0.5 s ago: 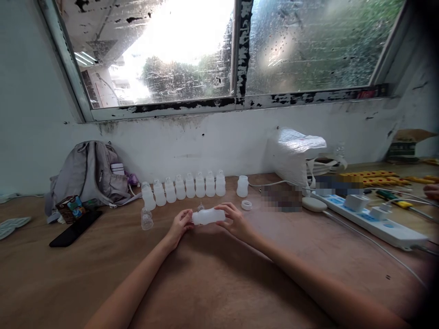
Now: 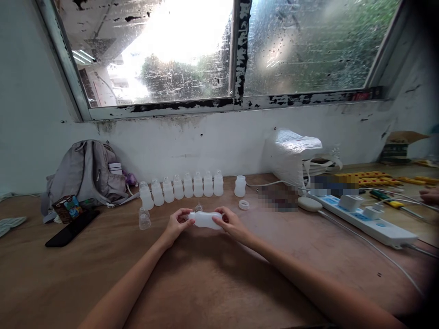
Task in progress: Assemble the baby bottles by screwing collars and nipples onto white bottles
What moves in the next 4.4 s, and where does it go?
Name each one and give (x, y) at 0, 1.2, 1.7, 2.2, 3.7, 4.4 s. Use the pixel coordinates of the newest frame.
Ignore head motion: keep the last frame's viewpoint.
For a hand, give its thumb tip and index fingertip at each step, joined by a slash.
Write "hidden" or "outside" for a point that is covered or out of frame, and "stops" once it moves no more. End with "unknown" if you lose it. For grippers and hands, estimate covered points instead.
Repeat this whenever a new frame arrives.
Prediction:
white baby bottle: (209, 220) (217, 222) (221, 216) (223, 213) (216, 227) (218, 232)
white collar with fitted nipple: (192, 218) (203, 223) (205, 217) (207, 213) (199, 232) (201, 237)
clear bottle cap: (145, 223) (145, 223) (146, 222) (193, 218) (191, 233) (193, 240)
left hand: (195, 220)/(193, 212) (207, 231)/(207, 222) (147, 220)/(149, 214) (189, 221)/(187, 215) (195, 242)/(194, 227) (196, 250)/(196, 233)
right hand: (215, 216)/(215, 216) (218, 210)/(220, 217) (221, 206)/(222, 211) (225, 203)/(224, 209) (219, 216)/(221, 221) (220, 221)/(221, 226)

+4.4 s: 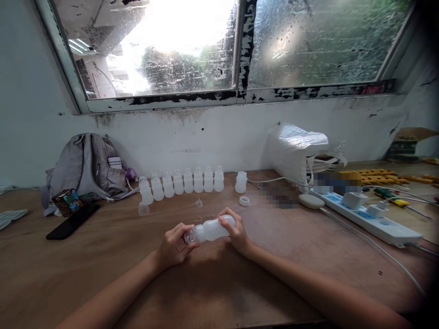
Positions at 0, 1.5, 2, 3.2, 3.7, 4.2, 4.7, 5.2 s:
white baby bottle: (217, 228) (203, 226) (228, 197) (229, 183) stops
white collar with fitted nipple: (200, 233) (202, 213) (229, 186) (231, 173) stops
clear bottle cap: (191, 236) (202, 208) (229, 181) (231, 170) stops
left hand: (195, 245)/(195, 228) (197, 235)/(195, 227) (194, 238)/(198, 231) (193, 237)/(198, 234) (192, 235)/(199, 234) (192, 235)/(199, 234) (192, 236)/(199, 234) (196, 234)/(202, 234)
right hand: (220, 217)/(221, 222) (203, 238)/(202, 222) (225, 203)/(230, 199) (225, 188)/(228, 186) (227, 191)/(227, 188) (230, 182)/(234, 180) (229, 169)/(232, 167) (235, 177)/(235, 173)

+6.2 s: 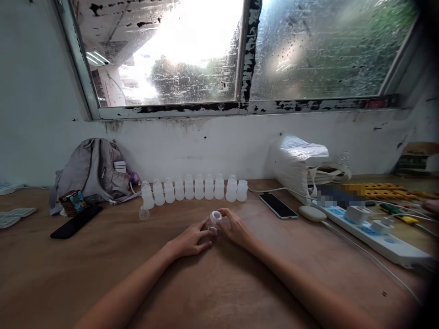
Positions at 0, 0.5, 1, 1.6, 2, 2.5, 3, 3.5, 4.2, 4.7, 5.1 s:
white baby bottle: (242, 191) (242, 191) (242, 191) (242, 191) (242, 191) (242, 191) (242, 191) (242, 191) (241, 190) (241, 191) (227, 200)
white collar ring: (215, 217) (213, 226) (206, 232) (208, 232) (207, 234) (207, 231) (208, 232) (202, 227) (202, 229) (201, 227) (198, 218)
clear silicone nipple: (213, 229) (212, 230) (208, 232) (212, 233) (210, 235) (212, 232) (213, 234) (203, 226) (201, 224) (199, 225) (193, 217)
left hand: (211, 244)/(215, 237) (207, 234)/(210, 232) (213, 242)/(211, 225) (211, 240)/(213, 224) (211, 243)/(214, 229) (211, 241)/(212, 229) (211, 241)/(213, 229) (206, 234)/(200, 227) (205, 230)/(201, 221) (204, 228)/(203, 222) (195, 213)/(194, 213)
right hand: (220, 222)/(218, 213) (213, 233)/(211, 222) (211, 229)/(210, 230) (215, 229)/(215, 234) (211, 233)/(212, 239) (215, 234)/(219, 243) (217, 235)/(224, 243) (227, 213)/(228, 214) (236, 196)/(246, 189) (237, 194)/(245, 190) (228, 206)/(232, 198)

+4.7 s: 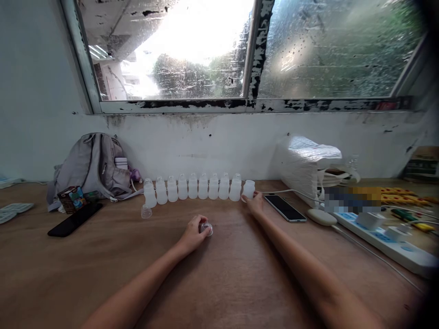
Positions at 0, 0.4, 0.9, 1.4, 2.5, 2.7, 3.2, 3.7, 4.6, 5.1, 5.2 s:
white baby bottle: (248, 191) (235, 200) (224, 223) (226, 223) (225, 221) (227, 224) (229, 228) (226, 220) (227, 229) (229, 234) (231, 234)
white collar ring: (206, 228) (203, 218) (203, 218) (204, 220) (205, 220) (209, 220) (210, 222) (207, 220) (210, 226) (211, 229) (213, 230)
clear silicone nipple: (206, 226) (199, 218) (198, 217) (200, 219) (200, 220) (205, 219) (205, 220) (202, 220) (205, 226) (206, 228) (208, 230)
left hand: (210, 229)/(208, 223) (201, 214)/(199, 213) (200, 212)/(202, 215) (201, 212)/(201, 220) (202, 213)/(200, 222) (207, 220)/(205, 216) (207, 221)/(207, 215) (208, 219)/(211, 216) (211, 224)/(213, 224) (217, 235)/(215, 226) (218, 238)/(216, 227)
right hand: (244, 194)/(251, 190) (235, 207)/(239, 198) (226, 230)/(223, 217) (230, 229)/(224, 217) (229, 222)/(231, 212) (232, 214)/(231, 219) (231, 216)/(228, 225) (231, 221)/(228, 212) (231, 224)/(228, 213) (230, 225)/(230, 232) (230, 222)/(234, 233)

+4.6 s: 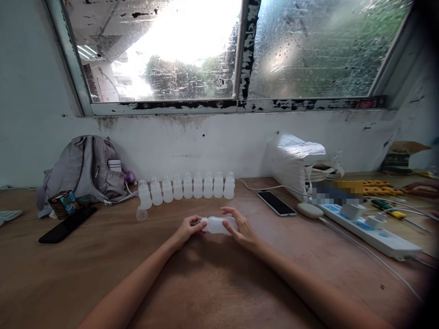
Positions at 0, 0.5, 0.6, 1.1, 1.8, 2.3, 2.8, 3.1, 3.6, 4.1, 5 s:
white baby bottle: (221, 226) (222, 230) (224, 230) (227, 231) (227, 223) (227, 224) (225, 227) (222, 232) (222, 233) (226, 236) (218, 235)
white collar ring: (204, 224) (206, 227) (208, 228) (210, 230) (211, 218) (210, 219) (208, 222) (205, 230) (205, 231) (209, 236) (201, 230)
clear silicone nipple: (200, 224) (201, 226) (203, 228) (206, 229) (205, 216) (204, 217) (202, 221) (198, 229) (199, 230) (203, 236) (195, 228)
clear bottle cap: (142, 214) (142, 214) (142, 214) (142, 214) (144, 212) (151, 211) (195, 223) (197, 228) (199, 230) (203, 236) (196, 227)
left hand: (206, 222)/(207, 222) (211, 233)/(210, 224) (213, 235)/(210, 224) (213, 238)/(213, 226) (146, 209)/(150, 203) (153, 207)/(151, 203) (189, 222)/(189, 220) (191, 225)/(191, 226) (192, 227)/(191, 232) (197, 237)/(194, 238) (191, 228)/(190, 219)
right hand: (225, 220)/(222, 210) (224, 222)/(224, 228) (224, 219)/(228, 230) (225, 217)/(227, 227) (227, 212)/(225, 219) (226, 212)/(224, 219) (225, 215)/(224, 223) (220, 220)/(222, 228) (221, 221)/(223, 230) (225, 222)/(231, 231) (218, 245)/(213, 229)

